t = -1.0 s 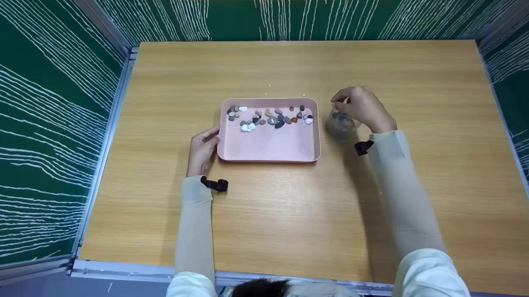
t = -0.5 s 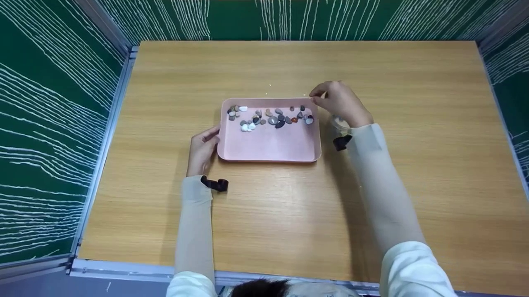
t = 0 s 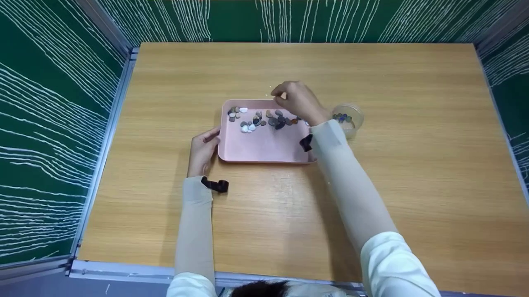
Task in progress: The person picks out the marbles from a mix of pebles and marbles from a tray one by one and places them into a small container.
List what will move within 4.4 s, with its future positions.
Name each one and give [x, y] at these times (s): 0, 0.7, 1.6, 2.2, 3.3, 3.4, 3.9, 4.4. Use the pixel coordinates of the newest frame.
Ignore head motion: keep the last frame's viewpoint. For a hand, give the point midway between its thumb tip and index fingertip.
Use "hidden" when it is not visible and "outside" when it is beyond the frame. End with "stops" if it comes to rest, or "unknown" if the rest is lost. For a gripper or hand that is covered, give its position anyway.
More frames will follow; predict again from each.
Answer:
greenish glass marble: [233, 109] [233, 109] hidden hidden hidden hidden [286, 97] [327, 104]
right hand: [284, 96] [250, 106] [246, 115] [246, 117] [261, 104] [265, 103] [296, 97] [336, 104]

